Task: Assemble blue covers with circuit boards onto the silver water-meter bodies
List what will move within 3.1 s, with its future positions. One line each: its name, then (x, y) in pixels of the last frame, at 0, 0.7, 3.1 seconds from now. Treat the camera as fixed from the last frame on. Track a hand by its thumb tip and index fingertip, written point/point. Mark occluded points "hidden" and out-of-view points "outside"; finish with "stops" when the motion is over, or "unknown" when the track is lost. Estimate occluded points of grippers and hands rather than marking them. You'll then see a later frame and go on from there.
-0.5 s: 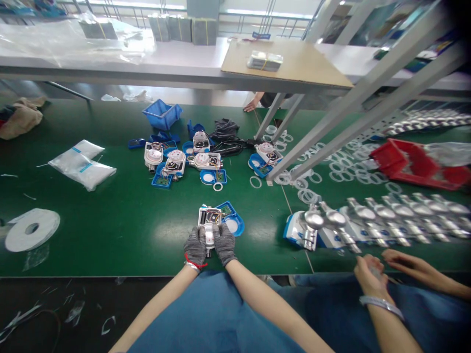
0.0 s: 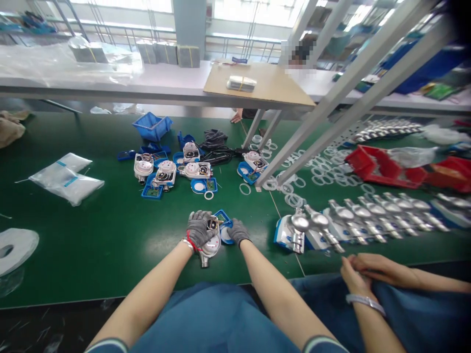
silver water-meter body: (209, 241) (203, 248) (200, 254)
blue cover with circuit board: (225, 227) (216, 226) (197, 231)
left hand: (217, 231)/(212, 215) (204, 228)/(201, 221) (189, 231)/(187, 224)
right hand: (229, 229)/(231, 222) (225, 224)/(222, 217) (196, 233)/(199, 226)

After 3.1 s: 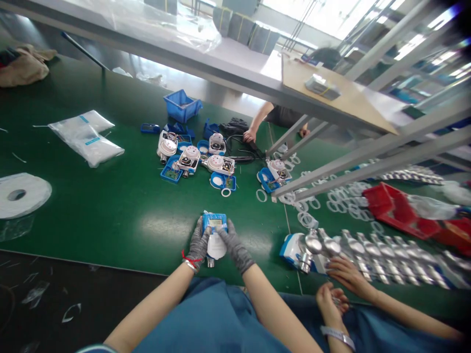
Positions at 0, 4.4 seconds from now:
silver water-meter body: (214, 249) (285, 240)
blue cover with circuit board: (215, 226) (271, 238)
silver water-meter body: (220, 164) (224, 193)
blue cover with circuit board: (223, 181) (236, 204)
small white plastic ring: (226, 192) (238, 220)
left hand: (209, 224)/(204, 215) (233, 188)/(223, 189)
right hand: (215, 227)/(215, 221) (235, 224)/(235, 219)

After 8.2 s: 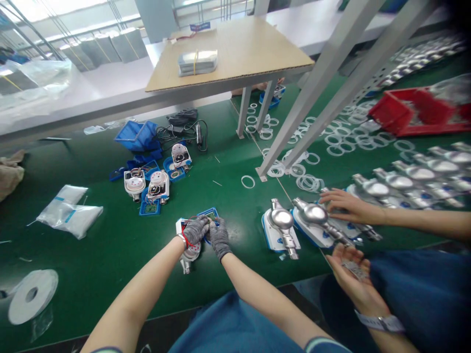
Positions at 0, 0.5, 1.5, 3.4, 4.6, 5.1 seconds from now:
silver water-meter body: (188, 244) (187, 238) (187, 243) (200, 245) (196, 247) (202, 249)
blue cover with circuit board: (210, 224) (211, 225) (217, 241) (216, 234) (214, 230) (213, 230)
left hand: (206, 229)/(211, 228) (207, 232)/(209, 225) (215, 242)/(211, 237) (189, 232)/(194, 235) (184, 243)/(181, 237) (203, 236)/(197, 225)
right hand: (327, 205)/(336, 215) (211, 213)/(215, 211) (213, 212)/(213, 211) (224, 251)/(230, 250) (215, 228)/(220, 224) (217, 229)/(214, 222)

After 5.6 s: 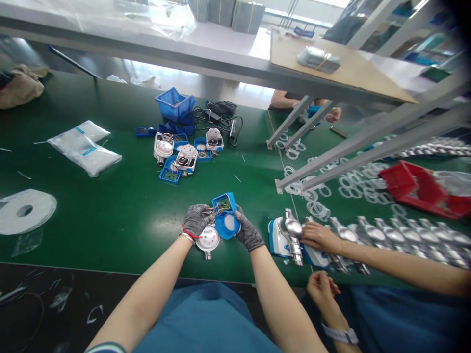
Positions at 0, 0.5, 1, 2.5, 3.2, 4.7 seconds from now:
blue cover with circuit board: (226, 216) (221, 223) (220, 223) (226, 224) (227, 220) (228, 220)
left hand: (213, 217)/(210, 209) (209, 217)/(206, 209) (207, 223)/(204, 210) (216, 201)/(224, 198) (220, 198)/(228, 196) (227, 212)/(229, 197)
right hand: (236, 212)/(231, 203) (222, 223)/(222, 208) (222, 223)/(223, 210) (234, 218)/(229, 216) (238, 216)/(233, 217) (234, 215)/(229, 210)

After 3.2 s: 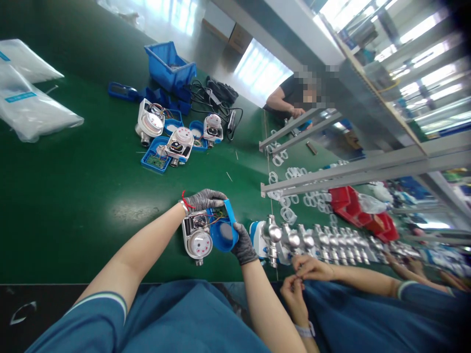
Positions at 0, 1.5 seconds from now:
left hand: (223, 205)/(227, 200) (228, 220)/(228, 201)

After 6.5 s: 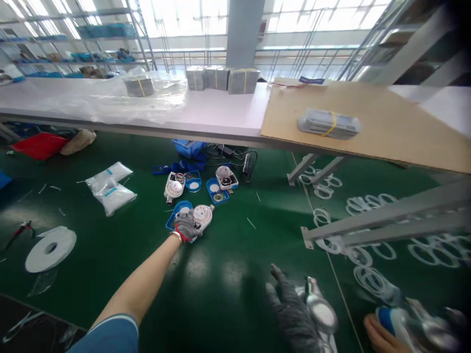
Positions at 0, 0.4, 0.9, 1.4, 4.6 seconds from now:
blue cover with circuit board: (278, 336) (290, 325) (290, 325) (290, 325) hidden
silver water-meter body: (200, 219) (189, 315) (184, 298) (180, 283) (210, 299)
blue cover with circuit board: (179, 216) (207, 281) (216, 297) (213, 296) (245, 302)
left hand: (204, 235)/(198, 214) (183, 305)/(192, 289) unknown
right hand: (271, 285)/(273, 266) (222, 290)/(217, 279) (222, 317)/(224, 320) (217, 293)/(221, 287) (254, 305)/(248, 297)

